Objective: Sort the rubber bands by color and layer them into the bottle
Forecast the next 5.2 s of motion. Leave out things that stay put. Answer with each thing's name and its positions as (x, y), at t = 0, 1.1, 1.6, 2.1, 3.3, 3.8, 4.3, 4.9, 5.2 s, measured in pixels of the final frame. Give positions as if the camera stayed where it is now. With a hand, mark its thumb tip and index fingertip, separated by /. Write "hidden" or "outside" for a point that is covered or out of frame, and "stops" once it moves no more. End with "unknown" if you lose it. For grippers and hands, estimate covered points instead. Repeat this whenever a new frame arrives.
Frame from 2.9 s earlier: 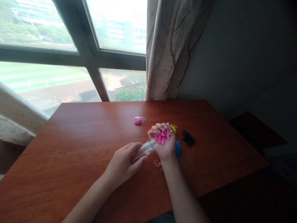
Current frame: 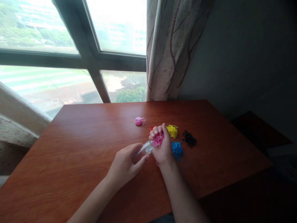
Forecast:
bunch of pink bands: (158, 139) (155, 142) (157, 139) (161, 139) (156, 141) (152, 145) (156, 143) (159, 145) (157, 146)
left hand: (146, 155)/(144, 154) (146, 154)/(143, 154) (146, 153)/(144, 149) (144, 157)/(144, 151) (146, 154)/(144, 154) (146, 154)/(144, 152) (146, 156)/(144, 155) (146, 160)/(144, 160) (146, 159)/(144, 157)
right hand: (163, 123)/(161, 133) (156, 136)/(160, 134) (163, 127)/(161, 130) (166, 125)/(166, 128) (160, 133)/(161, 129) (154, 138)/(159, 130) (165, 126)/(162, 126) (167, 127)/(168, 127) (166, 125)/(167, 127)

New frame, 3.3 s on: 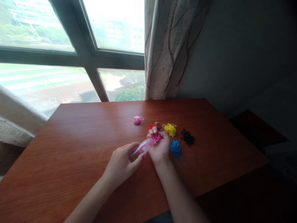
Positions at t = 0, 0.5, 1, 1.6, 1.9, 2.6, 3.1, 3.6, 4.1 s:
clear plastic bottle: (140, 150) (140, 150) (141, 151) (142, 154) (142, 153) (141, 152) (141, 153) (140, 153) (140, 156)
bunch of pink bands: (154, 140) (150, 144) (154, 141) (157, 144) (155, 145) (153, 144) (152, 145) (151, 146) (150, 152)
left hand: (144, 153)/(142, 153) (143, 153)/(142, 151) (144, 155)/(142, 154) (144, 159)/(142, 159) (144, 158)/(142, 156) (143, 157)/(142, 153) (144, 157)/(141, 158) (143, 158)/(142, 156) (140, 162)/(141, 160)
right hand: (158, 132)/(159, 127) (152, 137)/(157, 129) (163, 125)/(160, 125) (165, 125)/(167, 125) (164, 124)/(166, 126) (160, 122)/(158, 126) (164, 122)/(161, 125) (165, 123)/(161, 125) (155, 124)/(151, 131)

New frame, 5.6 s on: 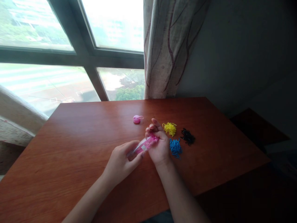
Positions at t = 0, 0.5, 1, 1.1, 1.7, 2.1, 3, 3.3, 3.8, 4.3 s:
clear plastic bottle: (140, 149) (139, 149) (139, 149) (139, 149) (140, 150) (140, 149) (141, 150) (141, 150) (140, 151) (132, 144)
bunch of pink bands: (149, 142) (147, 144) (148, 143) (148, 144) (148, 144) (145, 146) (144, 148) (143, 149) (136, 154) (128, 149)
left hand: (142, 153)/(143, 149) (142, 154)/(142, 150) (142, 154)/(142, 149) (142, 154)/(142, 150) (143, 154)/(142, 151) (143, 154)/(140, 152) (143, 155)/(142, 153) (144, 156)/(144, 148) (145, 158)/(146, 146) (137, 149)/(138, 141)
right hand: (153, 134)/(156, 120) (151, 138)/(156, 123) (155, 133)/(156, 120) (153, 136)/(155, 121) (159, 132)/(157, 120) (151, 139)/(153, 122) (166, 123)/(155, 122) (150, 131)/(137, 121) (159, 116)/(143, 113) (169, 174)/(156, 166)

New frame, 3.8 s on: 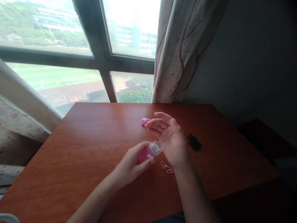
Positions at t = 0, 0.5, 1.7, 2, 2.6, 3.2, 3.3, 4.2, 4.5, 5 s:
clear plastic bottle: (149, 152) (141, 145) (147, 152) (147, 152) (146, 150) (142, 146) (140, 145) (144, 145) stops
bunch of pink bands: (145, 155) (137, 150) (141, 155) (141, 155) (141, 152) (142, 146) (140, 144) (142, 149) stops
few loose pink bands: (167, 168) (166, 167) (160, 145) (157, 146) hidden hidden hidden hidden hidden hidden
left hand: (154, 159)/(155, 148) (147, 150)/(146, 143) (149, 158)/(151, 147) (148, 157)/(150, 146) (147, 156)/(149, 143) (147, 151)/(147, 142) (146, 151)/(146, 141) (148, 152)/(148, 141) (149, 153)/(149, 144) (149, 153)/(149, 145)
right hand: (171, 120)/(156, 116) (176, 178)/(163, 168) (160, 143)/(159, 143) (160, 146)/(156, 148) (164, 153)/(151, 151) (175, 144)/(169, 136) (179, 143)/(174, 135) (171, 156)/(171, 144) (172, 153)/(172, 145) (186, 149)/(186, 141)

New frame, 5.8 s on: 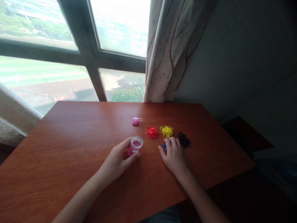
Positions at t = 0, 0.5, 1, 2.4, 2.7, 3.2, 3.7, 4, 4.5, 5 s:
clear plastic bottle: (135, 146) (135, 146) (135, 146) (142, 155) stops
bunch of pink bands: (133, 150) (133, 150) (133, 150) (133, 162) (132, 161) (132, 161) (134, 164) (133, 163) (133, 164) (135, 162)
bunch of blue bands: (166, 147) (172, 145) (179, 143) (162, 140) (162, 140) (161, 140) (161, 143) (161, 144) (157, 144) (157, 143)
left hand: (139, 153)/(140, 144) (139, 153)/(139, 146) (139, 153)/(140, 144) (142, 161)/(143, 155) (140, 161)/(141, 156) (140, 161)/(143, 155) (143, 165)/(144, 160) (144, 163)/(144, 159) (143, 165)/(139, 166) (145, 162)/(144, 160)
right hand: (160, 146)/(163, 144) (164, 144)/(166, 149) (179, 131)/(181, 140) (165, 128)/(166, 133) (166, 127)/(164, 133) (164, 127)/(163, 131) (167, 125)/(162, 136) (171, 126)/(165, 138) (162, 126)/(159, 137) (163, 129)/(159, 135)

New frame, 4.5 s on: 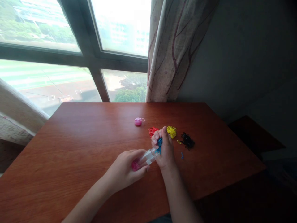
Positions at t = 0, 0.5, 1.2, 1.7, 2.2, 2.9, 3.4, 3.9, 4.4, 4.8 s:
bunch of blue bands: (160, 145) (160, 144) (157, 149) (157, 150) (154, 150) (152, 149) (155, 146) (153, 148) stops
left hand: (146, 166)/(142, 167) (148, 163)/(147, 161) (147, 163)/(147, 158) (147, 162)/(147, 157) (146, 162)/(147, 156) (146, 159)/(146, 154) (146, 160)/(147, 153) (146, 161)/(146, 154) (146, 164)/(147, 158) (147, 163)/(148, 154)
right hand: (165, 127)/(162, 138) (166, 130)/(162, 136) (155, 144)/(160, 137) (160, 141)/(161, 130) (154, 147)/(157, 136) (154, 144)/(158, 134) (165, 128)/(159, 132) (157, 133)/(156, 127) (165, 127)/(156, 129) (162, 131)/(160, 125)

